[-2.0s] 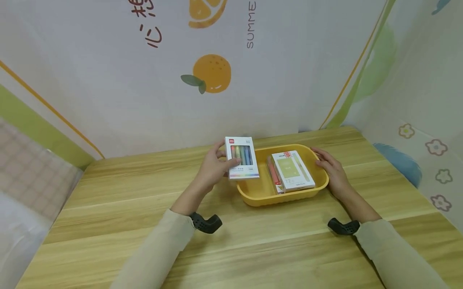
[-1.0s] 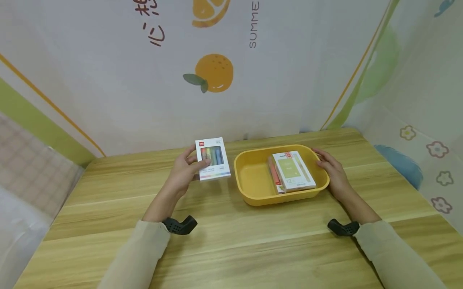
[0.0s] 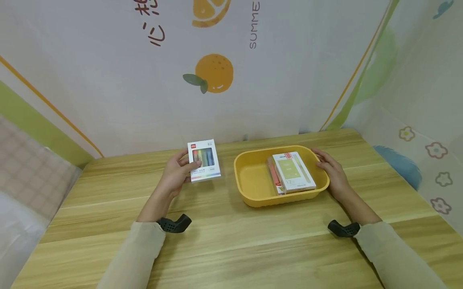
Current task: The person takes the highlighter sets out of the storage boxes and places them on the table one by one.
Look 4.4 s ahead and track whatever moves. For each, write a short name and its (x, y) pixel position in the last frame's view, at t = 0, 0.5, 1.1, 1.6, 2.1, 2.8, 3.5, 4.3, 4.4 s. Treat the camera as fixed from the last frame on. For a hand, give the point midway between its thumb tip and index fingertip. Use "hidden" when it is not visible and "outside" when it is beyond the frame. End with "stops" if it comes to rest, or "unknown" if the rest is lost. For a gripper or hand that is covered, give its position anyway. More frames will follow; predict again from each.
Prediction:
small white highlighter box with colorful window: (204, 160) (204, 162) (203, 164) (204, 167) (207, 170) (208, 170) (209, 171) (210, 168) (210, 167)
left hand: (192, 154) (191, 156) (190, 157) (193, 161) (196, 164) (196, 165) (198, 165) stops

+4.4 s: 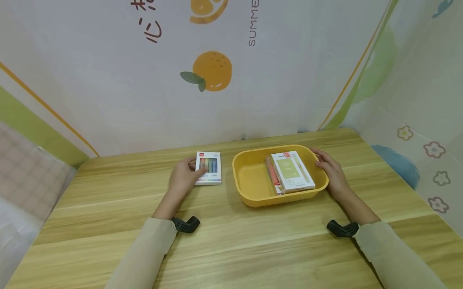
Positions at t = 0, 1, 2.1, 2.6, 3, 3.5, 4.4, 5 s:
left hand: (198, 163) (195, 165) (192, 164) (196, 155) (206, 144) (217, 144) (226, 154) (229, 160)

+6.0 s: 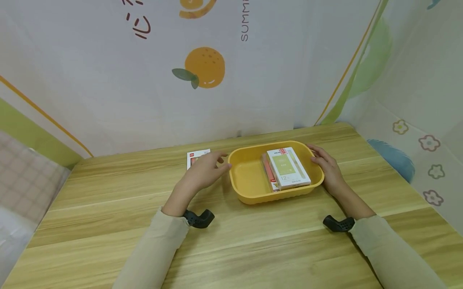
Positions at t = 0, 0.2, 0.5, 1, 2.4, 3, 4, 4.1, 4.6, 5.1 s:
left hand: (227, 160) (228, 160) (229, 160) (230, 160) (240, 156) (261, 151) (267, 163) (269, 162) (276, 166) (275, 164)

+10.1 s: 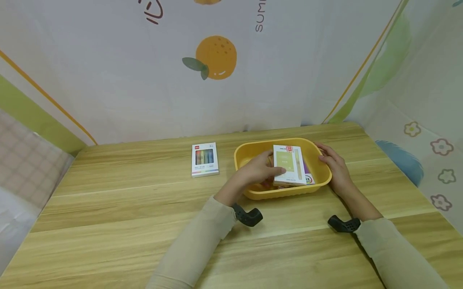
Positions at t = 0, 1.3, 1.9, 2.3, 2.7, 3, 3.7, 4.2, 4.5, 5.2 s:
left hand: (280, 165) (275, 160) (274, 157) (274, 154) (275, 156) (275, 156) (276, 154) (276, 151) (276, 150) (273, 145)

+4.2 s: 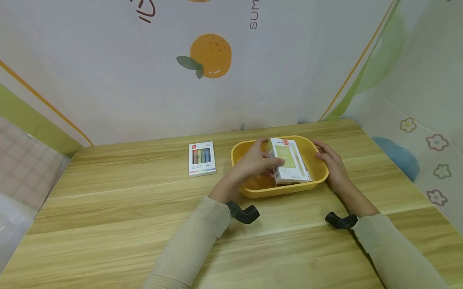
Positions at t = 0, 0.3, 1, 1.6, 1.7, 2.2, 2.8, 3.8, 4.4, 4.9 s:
white and lime-green highlighter box: (289, 159) (289, 159) (286, 154) (280, 150) (279, 148) (269, 142) (243, 131) (185, 133) (166, 134) (163, 141)
left hand: (273, 150) (273, 148) (270, 144) (264, 139) (262, 138) (252, 132) (224, 122) (163, 126) (146, 128) (144, 132)

